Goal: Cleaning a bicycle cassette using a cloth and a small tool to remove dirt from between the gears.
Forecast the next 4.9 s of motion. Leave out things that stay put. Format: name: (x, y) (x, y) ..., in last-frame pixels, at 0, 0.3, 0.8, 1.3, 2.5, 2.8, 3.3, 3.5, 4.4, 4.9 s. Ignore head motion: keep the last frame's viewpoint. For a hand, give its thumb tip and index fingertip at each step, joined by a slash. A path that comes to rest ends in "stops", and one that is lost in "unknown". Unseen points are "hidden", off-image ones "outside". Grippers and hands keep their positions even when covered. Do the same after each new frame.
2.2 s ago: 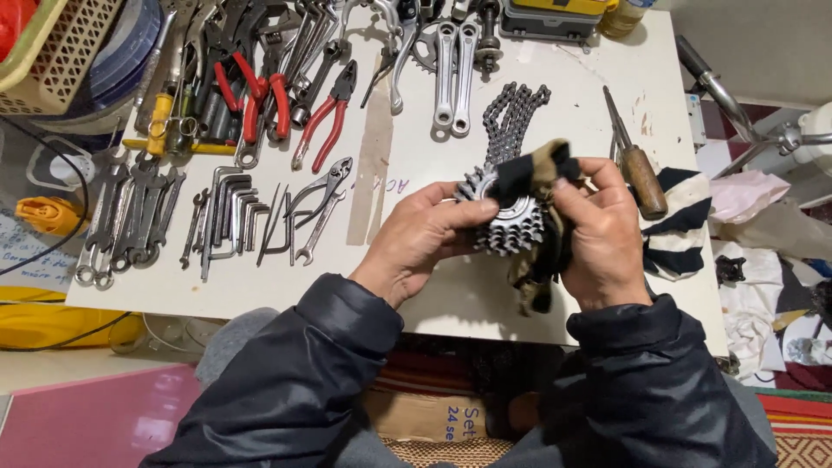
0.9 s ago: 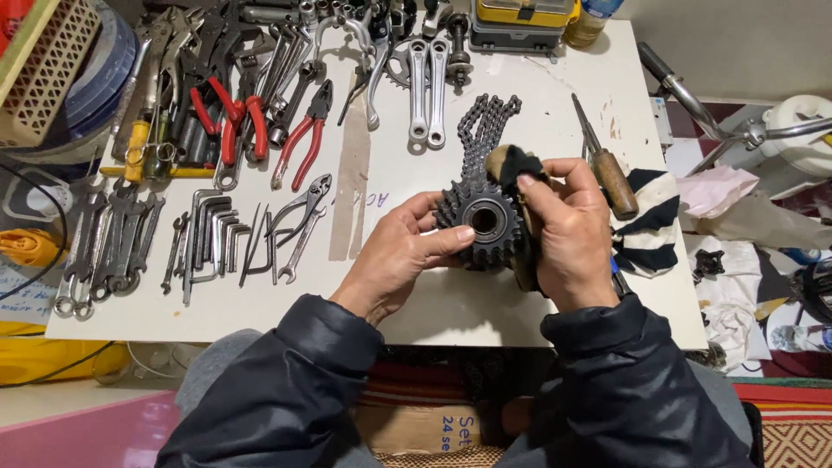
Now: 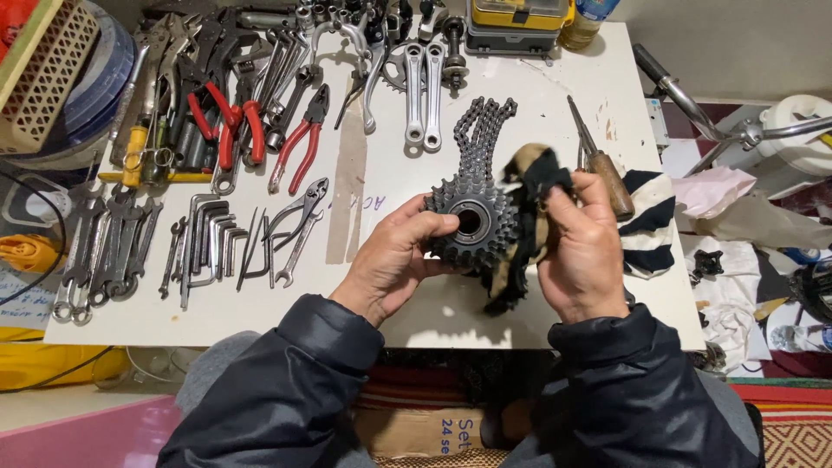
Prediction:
dark metal bicycle cassette: (471, 224) (462, 232) (481, 236) (481, 237) (467, 256) (468, 251) (477, 252) (482, 258) (484, 264) (473, 274)
dirty black and tan striped cloth: (528, 221) (499, 218) (535, 200) (519, 202) (488, 217) (505, 218) (522, 219) (526, 218) (524, 214) (500, 248)
left hand: (447, 226)/(451, 206) (451, 229)/(454, 212) (469, 242)/(471, 218) (487, 249)/(481, 225) (490, 260)/(477, 247) (491, 253)/(480, 241) (491, 255)/(490, 244) (492, 261)/(494, 250) (488, 262)/(491, 254) (493, 273)/(496, 251)
right hand: (553, 186)/(561, 181) (501, 201)/(513, 196) (554, 185)/(559, 183) (520, 200)/(538, 189) (498, 208)/(508, 199) (511, 205)/(516, 195) (540, 211)/(532, 199) (541, 212)/(522, 187) (542, 211)/(531, 191) (499, 244)/(510, 240)

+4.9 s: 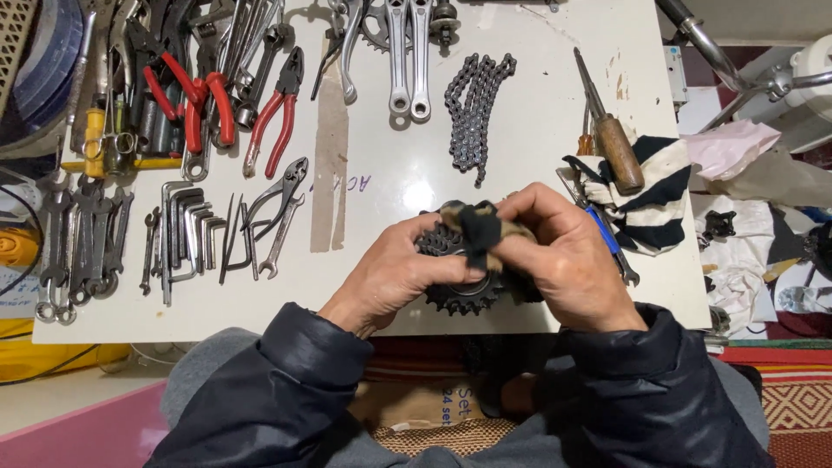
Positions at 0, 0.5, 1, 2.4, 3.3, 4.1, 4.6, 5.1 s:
dark metal bicycle cassette: (458, 268) (447, 259) (447, 263) (448, 229) (440, 219) (426, 218) (409, 230) (418, 219)
dirty black and tan striped cloth: (489, 237) (479, 237) (485, 242) (517, 232) (507, 205) (479, 209) (444, 212) (469, 213)
left hand: (479, 269)/(485, 240) (463, 267)/(461, 242) (476, 281)/(469, 247) (467, 252)/(447, 220) (444, 245)/(422, 209) (445, 232)/(431, 208) (441, 238)/(428, 219) (443, 242)/(430, 209)
right hand: (487, 232)/(499, 227) (480, 253)/(492, 235) (481, 241)/(496, 229) (523, 195)/(535, 191) (517, 162)/(538, 154) (479, 168)/(482, 160) (439, 226)/(443, 184) (462, 202)/(480, 180)

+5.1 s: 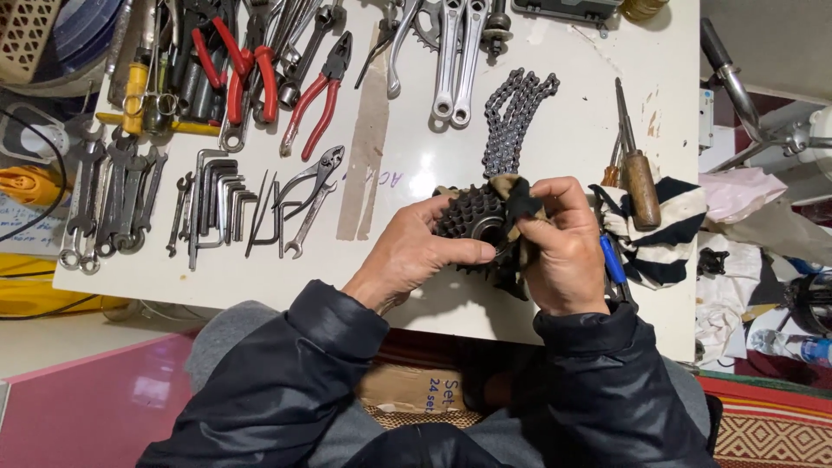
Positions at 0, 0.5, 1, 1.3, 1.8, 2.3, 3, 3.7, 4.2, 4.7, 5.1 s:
dark metal bicycle cassette: (472, 227) (459, 228) (471, 236) (460, 247) (462, 249) (471, 232) (466, 232) (457, 217) (455, 225) (453, 230) (461, 212)
dirty black and tan striped cloth: (516, 227) (498, 228) (515, 218) (479, 222) (486, 228) (511, 234) (506, 250) (509, 240) (503, 236) (494, 239) (515, 237)
left hand: (495, 254)/(483, 219) (483, 247)/(472, 223) (486, 256)/(478, 234) (485, 258)/(480, 236) (480, 262)/(476, 242) (490, 255)/(472, 212) (490, 258)/(474, 222) (471, 234)/(465, 213) (469, 244)/(463, 226) (465, 244)/(457, 228) (469, 234)/(463, 215)
right hand: (511, 216)/(533, 199) (493, 234)/(510, 210) (508, 197)/(529, 187) (481, 227)/(485, 204) (485, 229)/(486, 198) (498, 220)/(507, 194) (501, 221)/(518, 206) (504, 224)/(498, 201) (507, 218)/(493, 204) (503, 227)/(480, 209) (520, 208)/(520, 188)

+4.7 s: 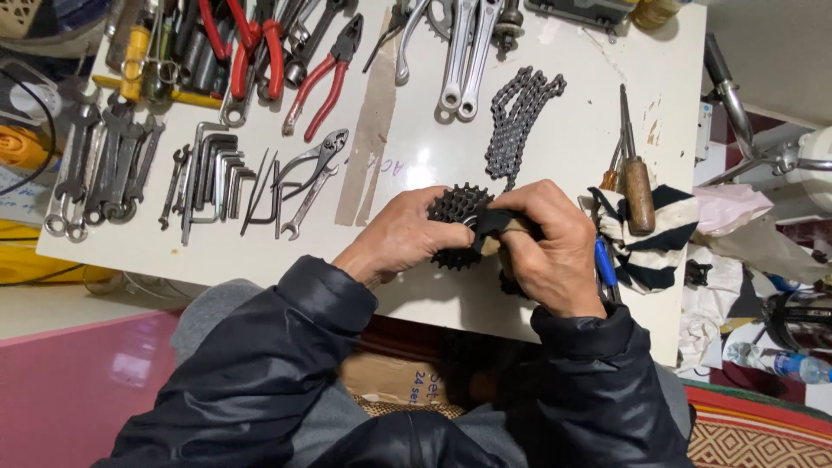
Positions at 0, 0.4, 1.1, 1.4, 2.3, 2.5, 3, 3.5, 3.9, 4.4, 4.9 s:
dark metal bicycle cassette: (459, 224) (468, 206) (460, 206) (462, 202) (459, 209) (467, 217) (469, 224) (467, 222) (457, 214) (456, 215) (468, 220)
dirty black and tan striped cloth: (501, 234) (522, 233) (484, 234) (498, 235) (496, 243) (524, 240) (527, 248) (523, 243) (504, 252) (487, 254) (482, 267)
left hand: (471, 238)/(463, 222) (475, 228)/(469, 209) (477, 228)/(464, 195) (478, 229)/(469, 195) (476, 232)/(469, 212) (477, 231)/(469, 211) (451, 218)/(453, 209) (453, 180)/(480, 180) (437, 173)/(470, 177) (441, 178)/(466, 170) (459, 195)/(470, 169)
right hand: (510, 224)/(489, 203) (528, 206)/(531, 185) (496, 214)/(475, 203) (513, 216)/(499, 197) (514, 221)/(497, 205) (551, 200)/(554, 190) (550, 204)/(555, 188) (557, 200)/(558, 187) (525, 202)/(522, 198) (486, 239)/(479, 216) (485, 232)/(476, 230)

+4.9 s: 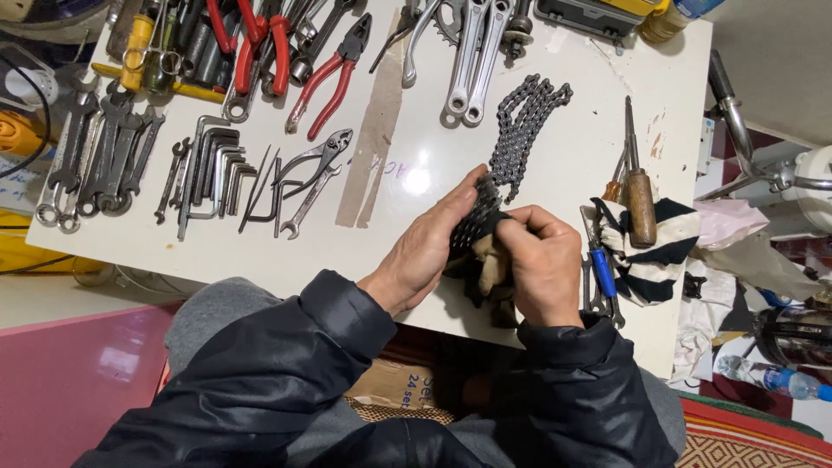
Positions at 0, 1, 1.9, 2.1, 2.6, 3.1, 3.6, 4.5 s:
dark metal bicycle cassette: (477, 216) (470, 228) (474, 231) (474, 232) (474, 234) (473, 235) (466, 229) (460, 213)
left hand: (470, 190)/(480, 166) (480, 192)/(484, 164) (482, 184)/(483, 172) (483, 185)/(484, 174) (481, 182)/(479, 180) (476, 178)/(468, 191) (462, 161)/(466, 193) (436, 141)/(450, 177)
right hand: (493, 229)/(483, 227) (500, 225)/(499, 223) (505, 224)/(503, 223) (505, 224)/(503, 224) (505, 222)/(503, 221) (505, 221)/(500, 219) (505, 225)/(497, 215) (517, 225)/(514, 191)

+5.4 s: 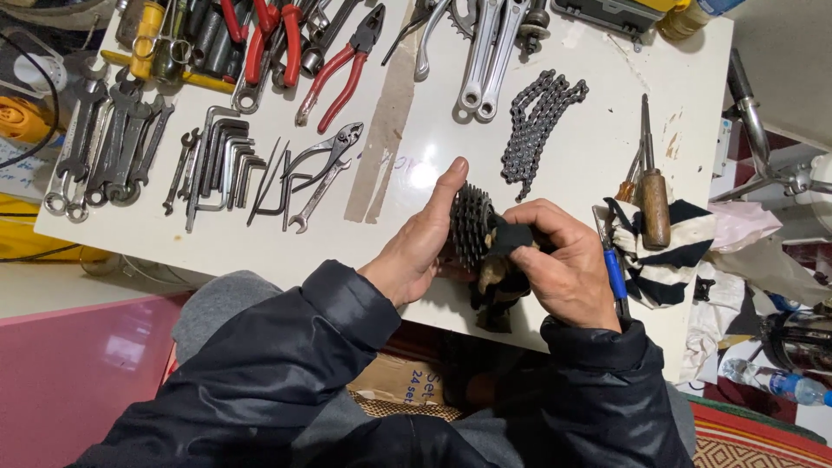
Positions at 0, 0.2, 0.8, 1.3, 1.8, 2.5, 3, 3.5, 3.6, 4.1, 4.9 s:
dark metal bicycle cassette: (471, 225) (470, 227) (461, 230) (459, 223) (458, 221) (443, 202) (450, 203) (452, 205) (453, 207) (454, 216) (480, 201)
dirty black and tan striped cloth: (502, 265) (505, 263) (487, 265) (479, 265) (475, 263) (479, 269) (505, 237) (519, 226) (523, 216) (479, 230) (504, 253)
left hand: (464, 159)/(458, 177) (457, 159)/(461, 174) (455, 170)/(460, 190) (451, 178)/(474, 188) (454, 171)/(462, 171) (421, 158)/(459, 180) (422, 150)/(470, 173) (426, 149)/(473, 184) (430, 147)/(465, 179) (448, 167)/(458, 167) (502, 218)/(480, 150)
right hand: (511, 254)/(498, 231) (521, 250)/(498, 223) (486, 254)/(488, 239) (472, 243)/(483, 238) (475, 235)/(476, 223) (495, 256)/(485, 224) (533, 198)/(543, 178) (552, 197)/(559, 177) (551, 188)/(563, 170) (490, 230)/(481, 220) (511, 214)/(505, 209)

